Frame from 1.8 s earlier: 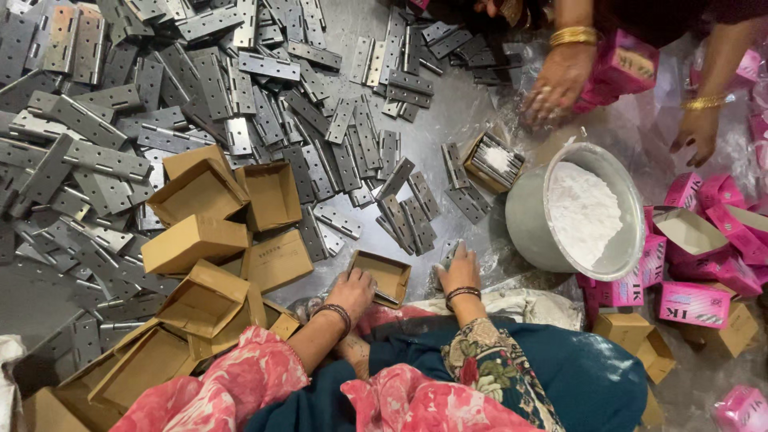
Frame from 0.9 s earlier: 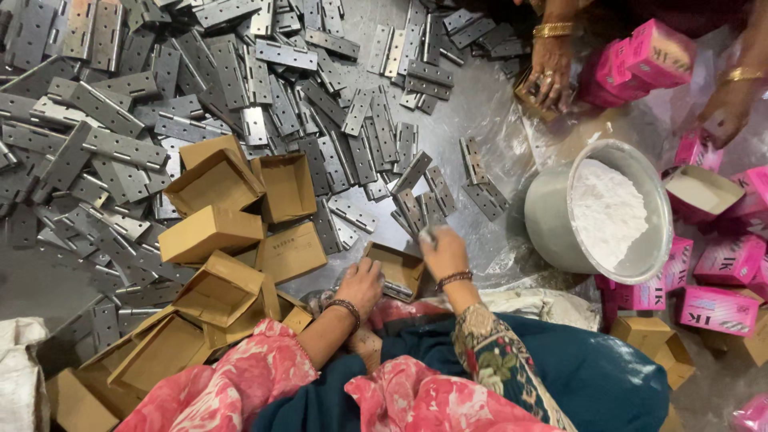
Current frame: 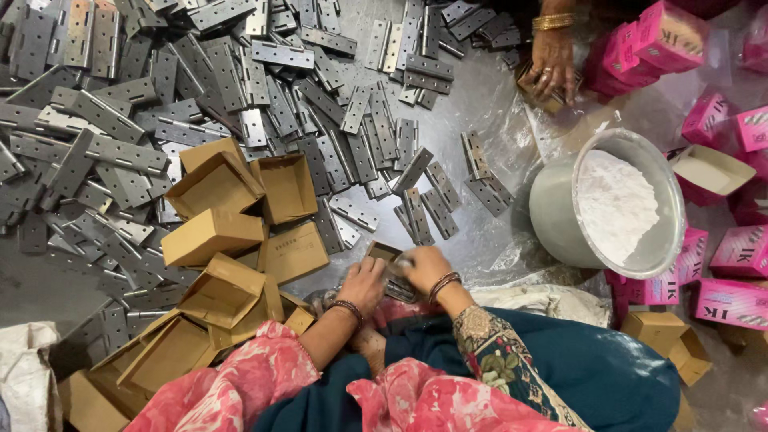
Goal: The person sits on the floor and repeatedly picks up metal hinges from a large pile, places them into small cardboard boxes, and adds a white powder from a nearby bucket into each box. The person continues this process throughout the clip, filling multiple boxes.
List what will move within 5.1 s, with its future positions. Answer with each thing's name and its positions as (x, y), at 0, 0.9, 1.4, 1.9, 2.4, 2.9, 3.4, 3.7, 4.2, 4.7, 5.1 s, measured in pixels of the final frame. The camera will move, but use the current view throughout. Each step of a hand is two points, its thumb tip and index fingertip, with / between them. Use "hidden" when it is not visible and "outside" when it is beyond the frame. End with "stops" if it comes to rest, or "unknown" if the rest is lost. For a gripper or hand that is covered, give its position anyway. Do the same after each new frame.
steel hinge: (416, 216) (396, 278) hidden hidden hidden hidden hidden hidden hidden hidden hidden
steel hinge: (406, 224) (406, 224) (406, 224) (416, 220) (398, 277) hidden hidden hidden hidden hidden hidden
steel hinge: (439, 214) (439, 214) (439, 214) (439, 214) (439, 214) (436, 208) (399, 256) hidden hidden hidden hidden
steel hinge: (443, 186) (443, 186) (443, 186) (443, 186) (443, 186) (443, 186) (443, 186) (443, 186) (454, 228) (389, 256) hidden
left hand: (382, 289)/(383, 269) (378, 311)/(391, 267) (381, 291)/(391, 263) (380, 285)/(382, 275) (381, 294)/(386, 270) (380, 288)/(391, 266) (382, 295)/(391, 268) (383, 296)/(393, 261) (380, 297)/(391, 262) (382, 286)/(389, 264) (384, 286)/(394, 263)
right hand: (404, 260)/(406, 256) (407, 275)/(403, 271) (403, 279)/(401, 273) (414, 241)/(428, 217) (410, 268)/(411, 266) (436, 228)/(451, 208) (420, 269)/(419, 264) (428, 245)/(423, 241) (445, 243)/(464, 222) (405, 268)/(407, 269) (412, 279)/(409, 268)

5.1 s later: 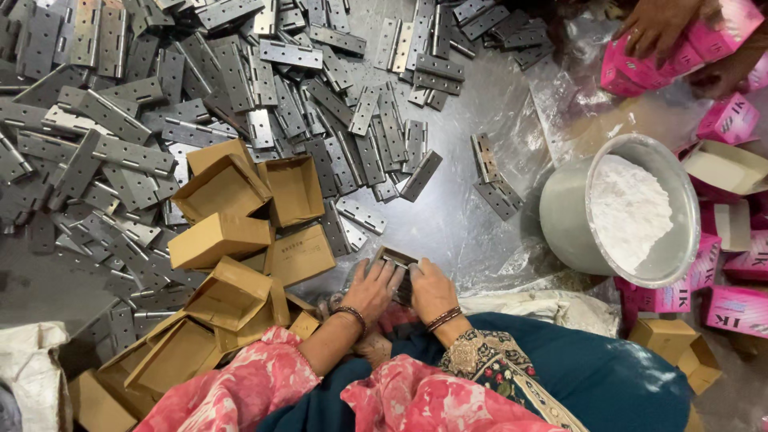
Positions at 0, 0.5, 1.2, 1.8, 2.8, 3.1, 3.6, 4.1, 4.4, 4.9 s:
steel hinge: (494, 200) (494, 200) (431, 239) (433, 244) (396, 259) hidden hidden hidden hidden hidden
steel hinge: (509, 193) (509, 193) (443, 233) hidden hidden hidden hidden hidden hidden hidden
steel hinge: (485, 157) (485, 157) (485, 157) (485, 157) (485, 157) (485, 157) (468, 159) (436, 247) (397, 257) (413, 251)
right hand: (417, 282)/(414, 271) (413, 279)/(413, 276) (435, 257)/(450, 232) (443, 252)/(443, 242) (414, 272)/(412, 266) (417, 267)/(415, 264) (463, 190)/(472, 170) (450, 259)/(452, 248) (421, 271)/(417, 258) (414, 269)/(416, 252)

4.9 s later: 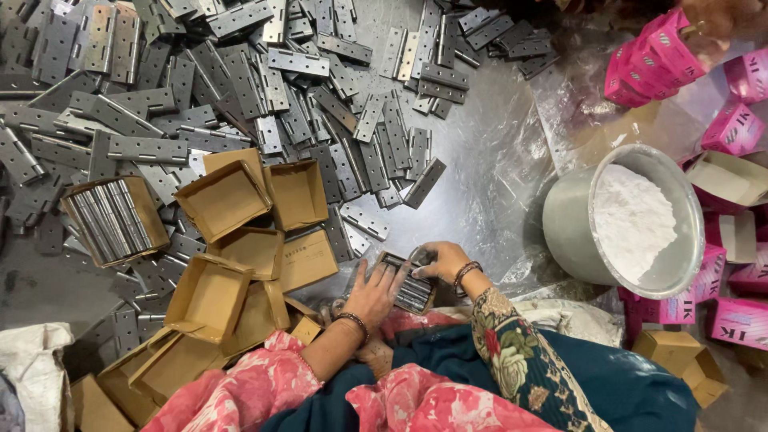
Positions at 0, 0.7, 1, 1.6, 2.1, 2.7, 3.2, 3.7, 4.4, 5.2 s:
small brown cardboard box: (407, 283) (408, 283) (410, 286) (405, 283) (411, 285) (406, 280) (402, 281) (402, 286) (404, 295) (434, 256)
dark steel hinge: (425, 182) (425, 182) (425, 182) (425, 182) (429, 184) (481, 239) (402, 260) hidden hidden hidden
left hand: (391, 295)/(402, 263) (388, 296)/(395, 266) (390, 299)/(395, 273) (391, 293)/(394, 270) (393, 298)/(399, 270) (385, 300)/(395, 266) (378, 281)/(393, 256) (386, 277)/(377, 259) (386, 290)/(384, 269) (248, 214)/(241, 187)
right hand: (416, 275)/(418, 258) (404, 267)/(398, 254) (404, 268)/(399, 254) (400, 262)/(403, 251) (414, 206)/(424, 179) (484, 252)/(490, 240) (427, 289)/(419, 271) (417, 281)/(425, 261) (420, 294)/(420, 270) (634, 216)/(637, 203)

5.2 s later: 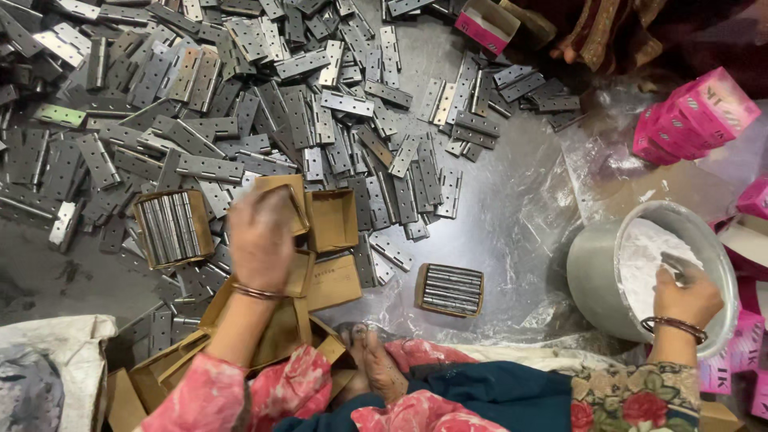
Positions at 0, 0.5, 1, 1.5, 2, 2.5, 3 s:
small brown cardboard box: (450, 290) (450, 290) (450, 290) (444, 285) (539, 201) (583, 147) (583, 147)
brown cardboard box full of hinges: (173, 228) (167, 220) (222, 207) (368, 276) (404, 307) (425, 303) (542, 180)
left hand: (280, 227)/(278, 201) (192, 222)/(119, 197) (250, 232)/(191, 164) (377, 308)/(376, 235) (420, 340)/(428, 278) (420, 342)/(456, 299) (424, 361)/(443, 350)
right hand: (651, 269)/(655, 257) (607, 288)/(603, 283) (526, 278)/(532, 271) (434, 311)/(428, 274) (538, 223)/(542, 191) (590, 285)/(587, 281) (649, 270)/(646, 263)

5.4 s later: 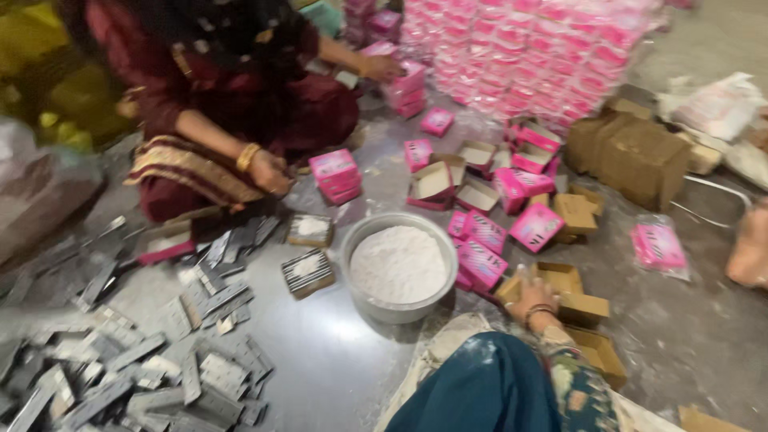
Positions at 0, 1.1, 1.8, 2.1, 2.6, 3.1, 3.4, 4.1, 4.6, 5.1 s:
small brown cardboard box: (518, 288) outside outside outside outside outside outside outside stops
steel hinge: hidden hidden (249, 382) (293, 389) (299, 386) outside hidden hidden hidden hidden
steel hinge: hidden hidden hidden (321, 401) (325, 394) (330, 388) (330, 388) (323, 415) hidden hidden
steel hinge: hidden hidden hidden hidden hidden (303, 386) (303, 386) (303, 386) (303, 386) (329, 370)
steel hinge: hidden hidden hidden (257, 380) (272, 369) stops
steel hinge: hidden hidden (268, 335) (288, 327) stops
left hand: outside/(349, 429) outside outside outside outside outside outside outside outside outside
right hand: (506, 306)/(526, 264) (273, 364)/(258, 341) (268, 388)/(233, 368) (306, 388)/(284, 369) (310, 385)/(309, 372) outside outside (327, 423)/(333, 414) (338, 378)/(336, 358) (347, 369)/(345, 341)

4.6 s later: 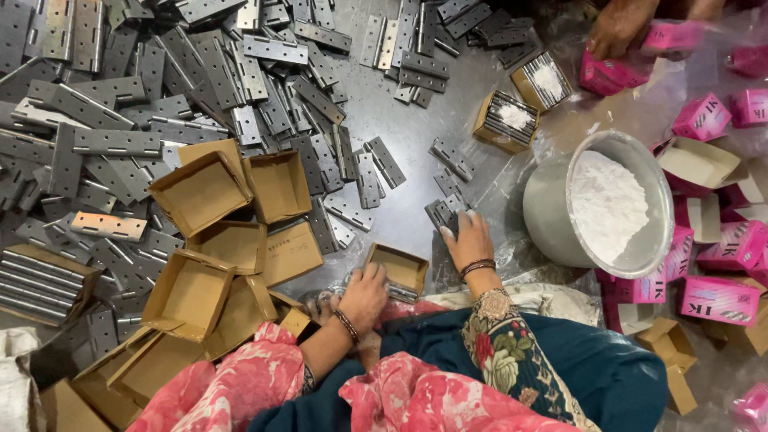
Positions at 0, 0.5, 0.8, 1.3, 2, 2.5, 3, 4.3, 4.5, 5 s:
steel hinge: (460, 214) (453, 218) (469, 242) (403, 275) hidden hidden hidden hidden hidden hidden
steel hinge: (446, 218) (445, 223) (447, 238) (447, 238) (437, 224) (439, 223) (455, 240) hidden hidden hidden
steel hinge: (437, 220) (437, 220) (437, 220) (437, 220) (436, 244) hidden hidden hidden hidden hidden
steel hinge: (449, 186) (449, 186) (449, 186) (449, 186) (449, 186) (449, 186) (449, 186) (453, 242) (422, 241) hidden
left hand: (376, 303)/(375, 292) (376, 302)/(378, 290) (376, 300)/(377, 288) (378, 298)/(384, 273) (376, 299)/(379, 282) (380, 296)/(385, 272) (375, 294)/(380, 275) (379, 293)/(385, 269) stops
right hand: (442, 235)/(453, 219) (448, 233)/(466, 212) (467, 237)/(474, 232) (411, 270)/(408, 264) (437, 249)/(442, 244) (428, 237)/(444, 216) (450, 253)/(467, 244) (442, 244)/(457, 232) (425, 254)/(429, 245) (429, 211)/(429, 203)

